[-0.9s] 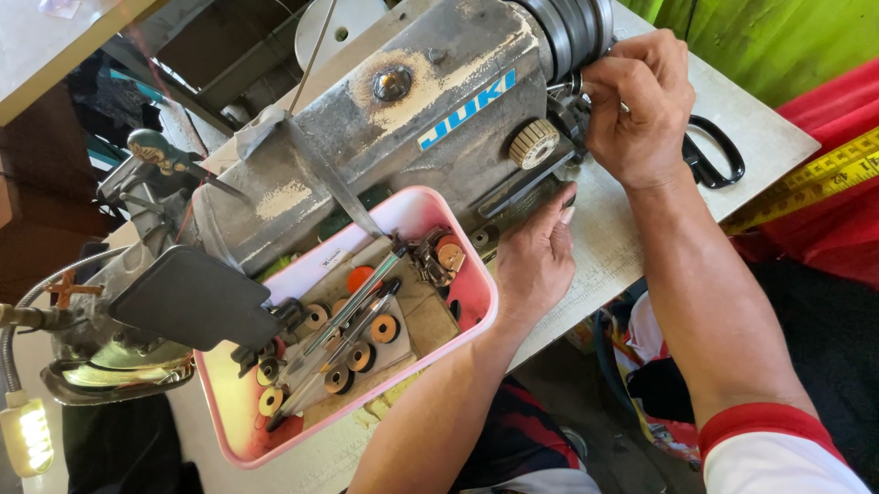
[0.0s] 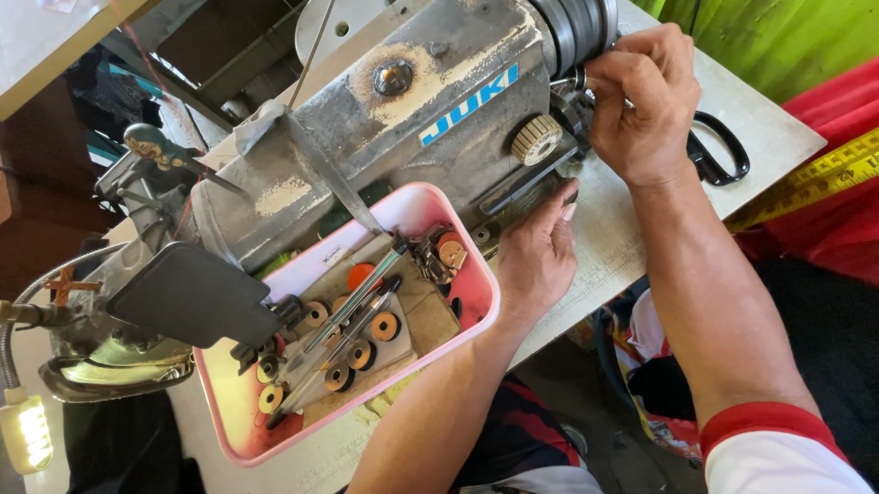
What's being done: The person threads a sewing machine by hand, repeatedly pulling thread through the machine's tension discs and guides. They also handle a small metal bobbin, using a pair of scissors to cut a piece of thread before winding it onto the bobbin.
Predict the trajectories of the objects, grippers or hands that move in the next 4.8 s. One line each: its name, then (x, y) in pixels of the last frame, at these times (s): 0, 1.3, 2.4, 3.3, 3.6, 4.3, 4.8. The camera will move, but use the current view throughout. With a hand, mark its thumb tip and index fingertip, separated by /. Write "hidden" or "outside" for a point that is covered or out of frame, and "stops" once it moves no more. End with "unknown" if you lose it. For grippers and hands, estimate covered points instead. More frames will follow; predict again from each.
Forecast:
small metal bobbin: (581, 78) (579, 80) (585, 81) (716, 283) (733, 275) (583, 360) (485, 405)
left hand: (562, 216)/(578, 183) (568, 210)/(576, 182) (572, 214)/(591, 199) (421, 406)/(436, 411) (395, 420)/(404, 381) (514, 436)/(523, 412) (493, 427)/(482, 377)
right hand: (614, 60)/(593, 71) (613, 60)/(594, 75) (616, 65)/(605, 71) (765, 258)/(730, 263) (782, 254)/(746, 257) (630, 340)/(580, 348) (525, 394)/(485, 390)

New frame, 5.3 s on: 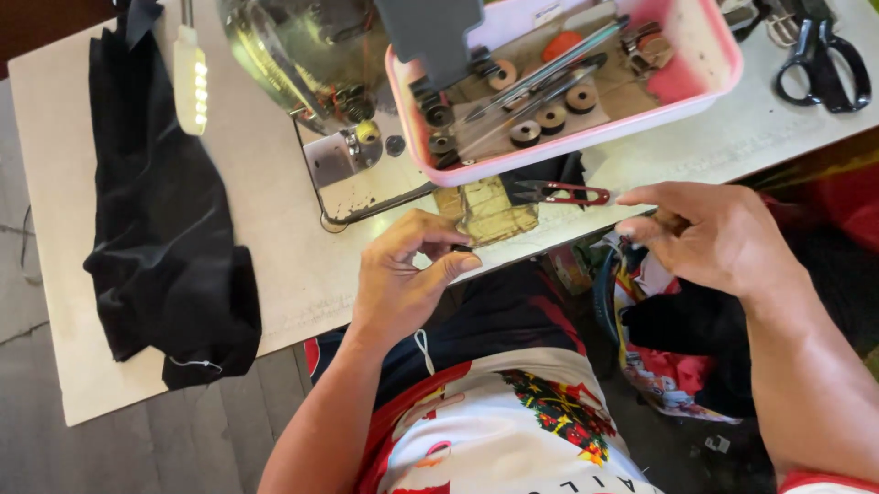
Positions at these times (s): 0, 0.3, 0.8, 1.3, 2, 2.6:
small metal bobbin: (461, 248) (424, 240) (417, 235) (445, 228) (463, 221) (469, 214)
red thread snips: (563, 193) (553, 192) (585, 221) (513, 250) (488, 237) (497, 233)
left hand: (477, 260)/(467, 244) (434, 247)/(425, 228) (414, 238)/(415, 227) (444, 231)/(440, 222) (462, 222)/(456, 206) (465, 217)/(461, 214)
right hand: (630, 226)/(624, 203) (578, 206)/(572, 188) (599, 218)/(572, 203) (514, 272)/(508, 249) (485, 242)/(481, 235) (495, 240)/(502, 242)

